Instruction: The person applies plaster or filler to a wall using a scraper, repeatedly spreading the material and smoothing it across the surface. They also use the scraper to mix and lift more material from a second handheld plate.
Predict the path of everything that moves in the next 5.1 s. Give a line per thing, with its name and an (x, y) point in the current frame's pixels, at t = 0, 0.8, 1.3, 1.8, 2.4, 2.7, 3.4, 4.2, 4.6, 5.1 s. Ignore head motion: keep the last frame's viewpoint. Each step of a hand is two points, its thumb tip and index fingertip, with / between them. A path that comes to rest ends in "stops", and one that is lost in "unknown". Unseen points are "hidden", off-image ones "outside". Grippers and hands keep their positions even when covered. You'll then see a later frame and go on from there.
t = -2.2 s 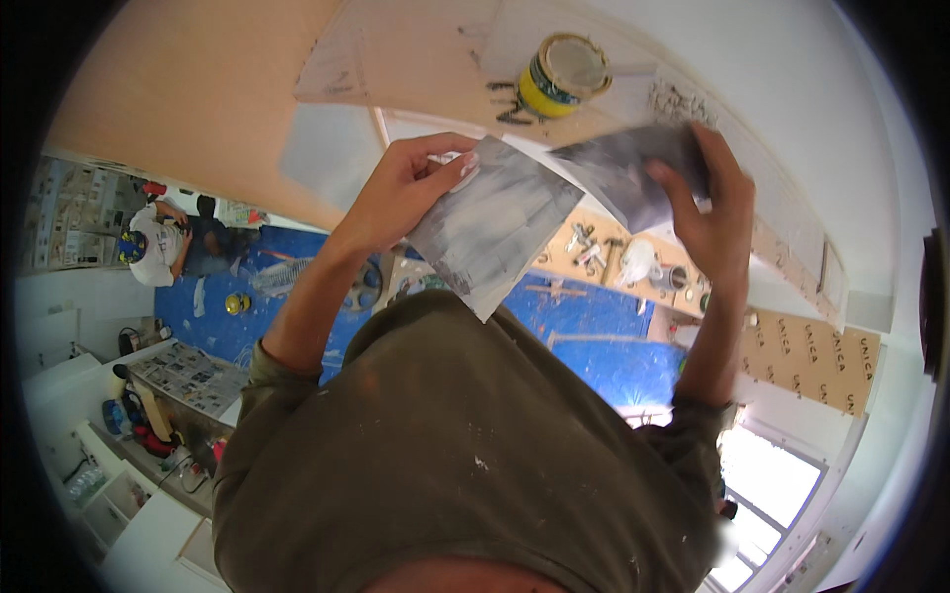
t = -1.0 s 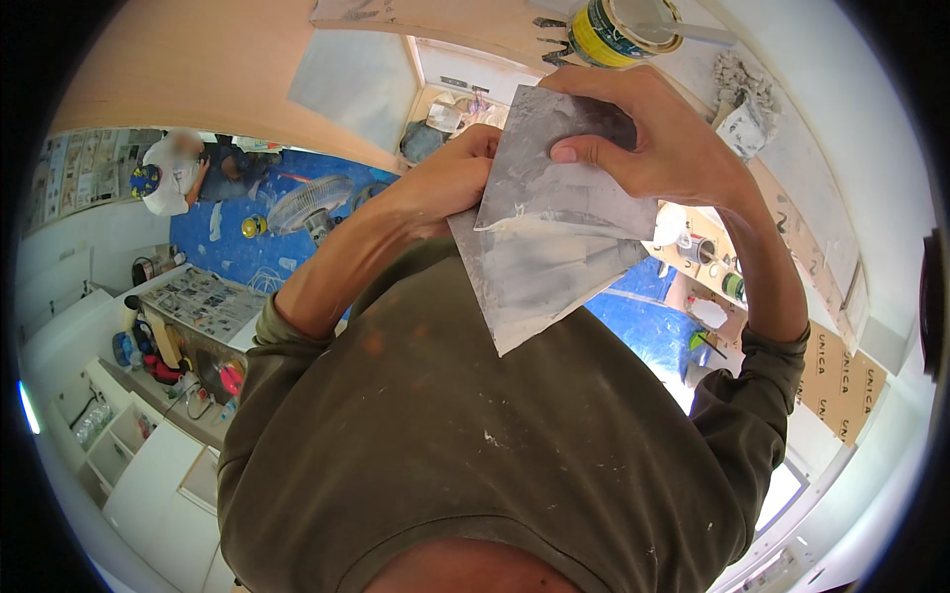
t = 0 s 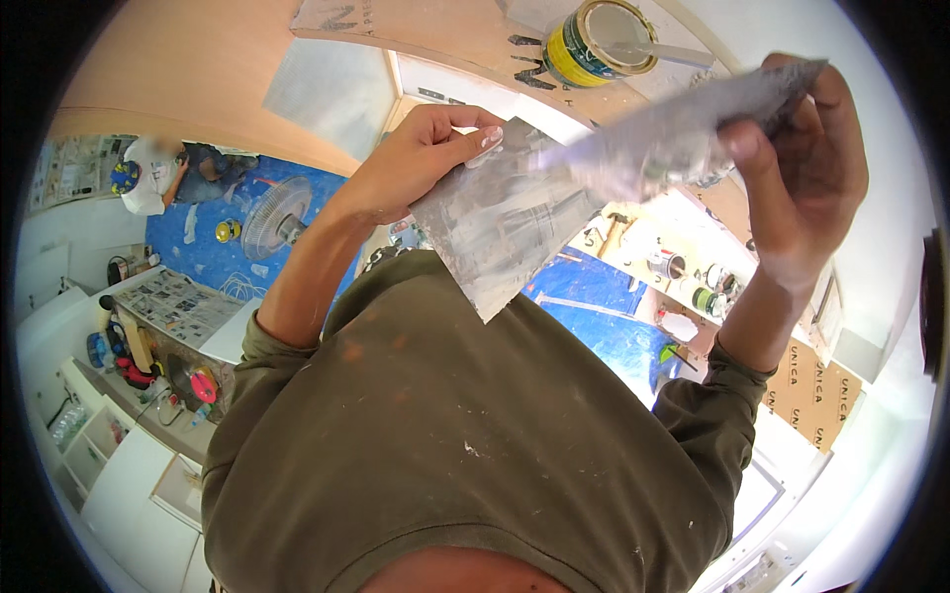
square metal scraper plate: (502, 222) (443, 215) (473, 177) (448, 171) (439, 162) (441, 172) (428, 189) (435, 196) (427, 190) (414, 191)
square metal scraper plate: (675, 136) (526, 236) hidden (884, 149) (872, 100) hidden hidden hidden hidden hidden
left hand: (497, 136)/(509, 140) (489, 147)/(503, 145) (459, 119)/(473, 118) (431, 121)/(446, 128) (423, 117)/(437, 123) (426, 121)/(442, 129) (417, 137)/(430, 140) (419, 139)/(435, 143) (417, 131)/(435, 135) (406, 136)/(423, 138)
right hand: (718, 131)/(745, 47) (558, 207)/(543, 136) unknown

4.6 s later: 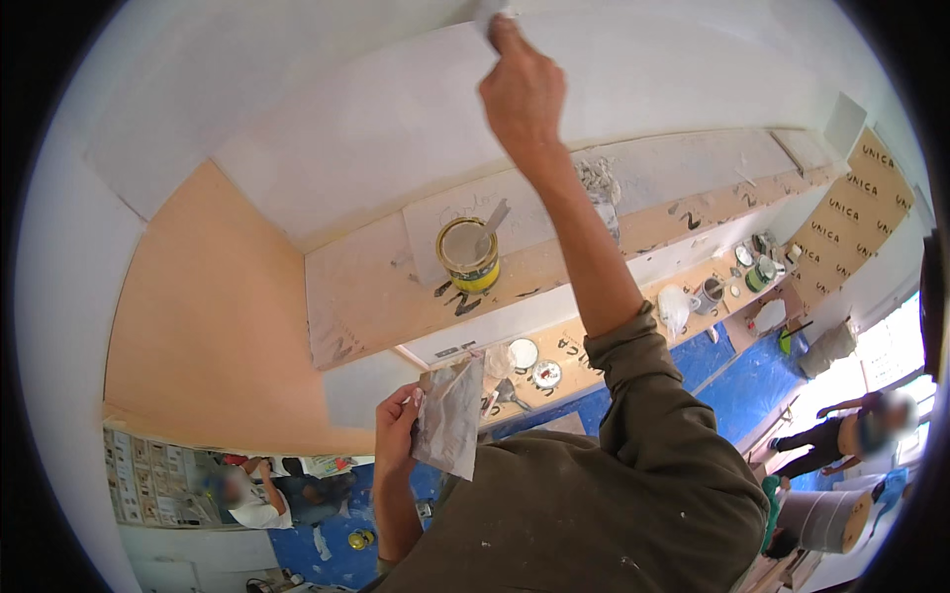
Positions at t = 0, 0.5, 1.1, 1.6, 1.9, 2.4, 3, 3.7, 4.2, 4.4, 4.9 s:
square metal scraper plate: (448, 417) (444, 422) (437, 416) (440, 406) (446, 399) (438, 402) (447, 398) (443, 404) (461, 392) (468, 387) (514, 349)
square metal scraper plate: (493, 15) (579, 51) (491, 63) (619, 21) (628, 19) outside outside outside outside outside (635, 240)
left hand: (417, 391)/(430, 386) (416, 397)/(427, 392) (407, 394)/(419, 389) (412, 381)/(426, 377) (417, 372)/(431, 369) (410, 377)/(424, 375) (418, 375)/(431, 371) (418, 380)/(431, 377) (433, 366)/(446, 365) (442, 364)/(456, 361) (480, 334)/(487, 325)
right hand: (506, 56)/(494, 24) (582, 58)/(579, 52) (500, 71)/(510, 62) (641, 12)/outside (636, 8)/(640, 4) (599, 4)/outside outside outside outside outside (647, 234)/(639, 226)

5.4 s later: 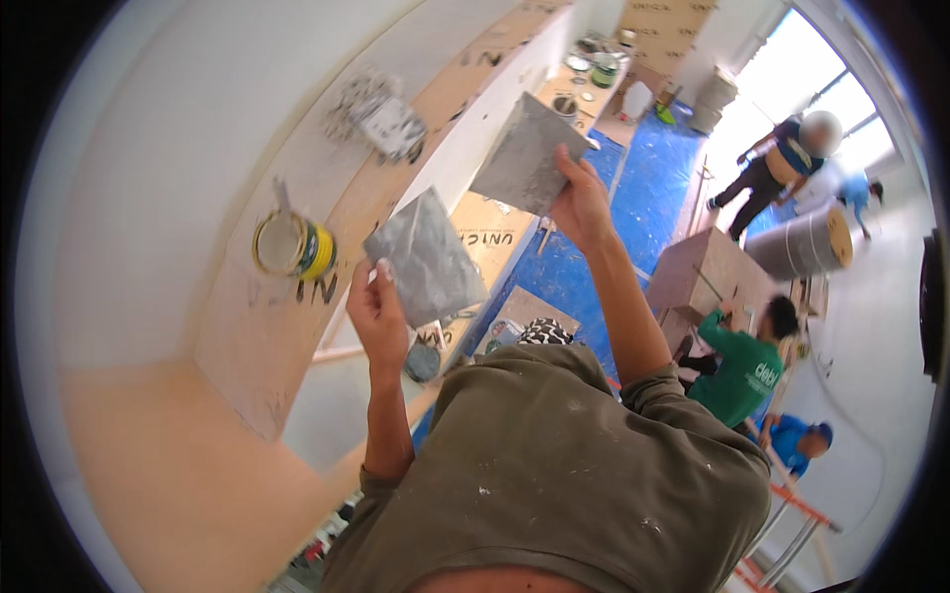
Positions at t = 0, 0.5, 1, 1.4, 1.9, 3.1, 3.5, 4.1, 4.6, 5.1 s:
square metal scraper plate: (425, 259) (413, 273) (409, 341) (384, 350) (360, 380) (374, 366) (365, 346) (375, 351) (363, 351) (347, 346)
square metal scraper plate: (530, 156) (476, 180) (447, 219) (408, 249) (388, 181) (346, 154) (341, 156) (325, 182) (323, 177) (331, 163)
long narrow putty knife: (282, 200) (282, 200) (282, 200) (282, 200) (282, 200) (286, 206) (281, 197) (262, 209) (267, 203) (284, 190)
left hand: (389, 268)/(392, 259) (371, 276)/(386, 279) (372, 343)/(383, 339) (350, 366)/(360, 357) (337, 406)/(339, 393) (351, 391)/(357, 378) (341, 370)/(346, 357) (352, 377)/(355, 363) (340, 376)/(346, 362) (321, 370)/(328, 358)
right hand: (565, 147)/(545, 143) (501, 161)/(486, 161) (455, 223)/(461, 224) (421, 227)/(407, 221) (403, 162)/(396, 155) (278, 192)/(296, 187) (268, 177)/(294, 180) (242, 217)/(252, 203) (242, 208)/(253, 198) (262, 170)/(277, 168)

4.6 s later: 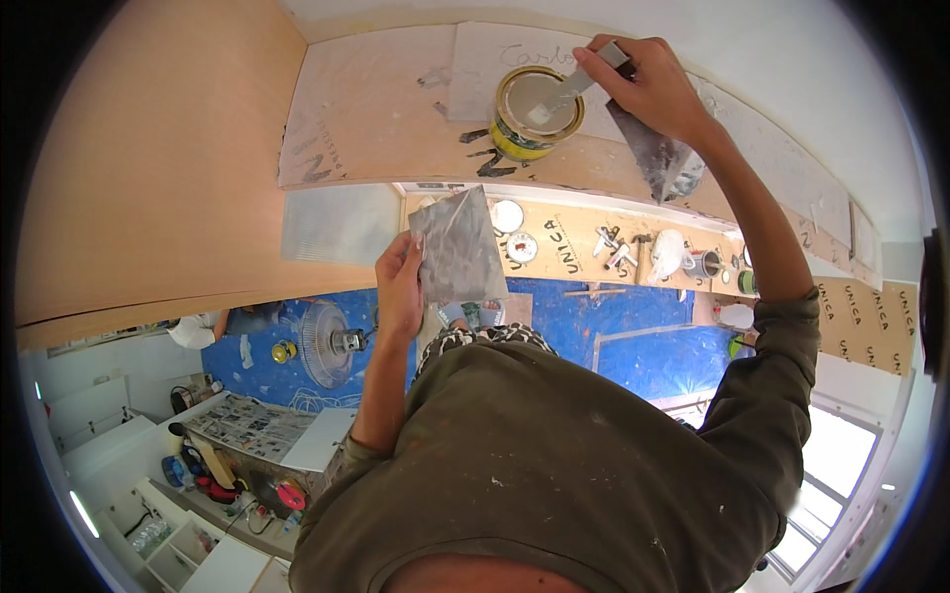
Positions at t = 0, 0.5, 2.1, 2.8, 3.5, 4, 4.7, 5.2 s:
square metal scraper plate: (457, 246) (451, 226) (527, 102) (502, 72) (489, 74) (473, 77) (493, 83) (493, 64)
square metal scraper plate: (650, 150) (648, 136) hidden hidden (662, 204) (668, 240) (629, 359) (654, 135)
long narrow putty knife: (583, 79) (587, 82) (655, 124) (642, 133) (604, 114) (589, 118) stops
left hand: (416, 237)/(432, 232) (410, 212)/(424, 210) (473, 66)/(492, 70) (458, 59)/(473, 61) (451, 46)/(464, 48) (440, 50)/(456, 53) (462, 52)/(475, 57) (461, 36)/(477, 41)
right hand: (580, 58)/(585, 60) (613, 57)/(612, 69) (734, 168)/(725, 170) (702, 250)/(711, 199) (627, 123)/(628, 109) (640, 184)/(654, 188) (628, 322)/(616, 343) (682, 114)/(675, 105)

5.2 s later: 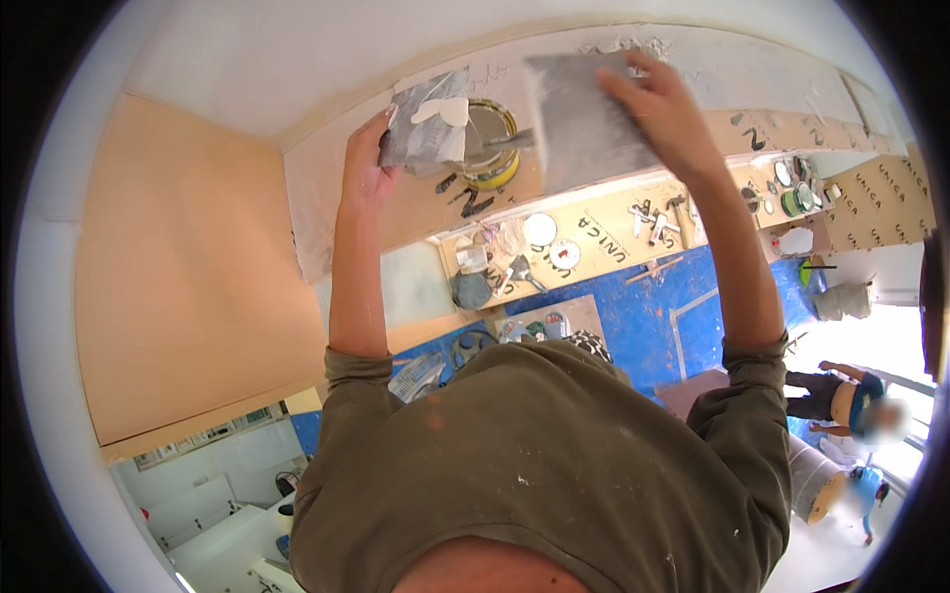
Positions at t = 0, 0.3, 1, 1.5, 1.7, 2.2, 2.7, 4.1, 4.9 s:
square metal scraper plate: (427, 120) (424, 92) (456, 153) (504, 216) (495, 209) (463, 229) (452, 281) (448, 340) (485, 370)
square metal scraper plate: (591, 119) (536, 129) (529, 105) (449, 178) (446, 182) (428, 180) (377, 221) (446, 355) (425, 358)
left hand: (386, 111)/(404, 106) (382, 83)/(400, 79) (417, 132)/(431, 127) (452, 175)/(471, 173) (447, 185)/(464, 186) (423, 217)/(429, 211) (396, 265)/(416, 257) (399, 321)/(415, 309) (427, 339)/(445, 332)
right hand: (603, 85)/(600, 75) (531, 82)/(526, 89) (515, 53)/(507, 47) (459, 153)/(440, 150) (448, 154)/(423, 156) (377, 176)/(352, 159) (381, 196)/(357, 198) (489, 328)/(452, 350) (422, 330)/(405, 331)

